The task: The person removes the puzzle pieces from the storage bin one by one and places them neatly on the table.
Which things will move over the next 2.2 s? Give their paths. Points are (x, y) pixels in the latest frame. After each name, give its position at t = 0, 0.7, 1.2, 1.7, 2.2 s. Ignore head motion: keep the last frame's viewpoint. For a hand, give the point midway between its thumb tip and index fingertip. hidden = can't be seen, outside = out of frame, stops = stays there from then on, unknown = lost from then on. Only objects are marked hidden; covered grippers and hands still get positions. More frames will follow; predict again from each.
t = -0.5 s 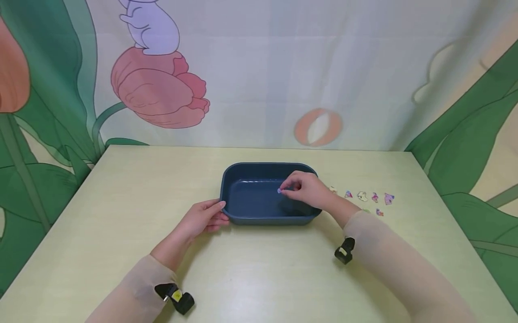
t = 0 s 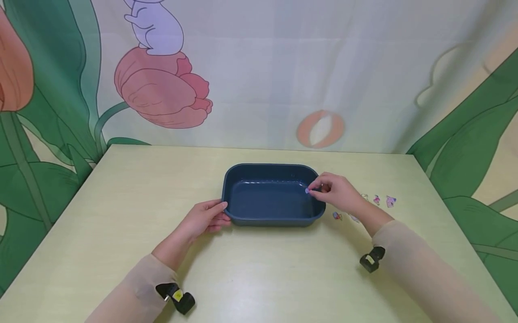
small blue puzzle piece: (308, 191) (352, 199) (366, 205) (384, 210) (393, 212)
right hand: (305, 190) (347, 199) (359, 202) (376, 206) (383, 209)

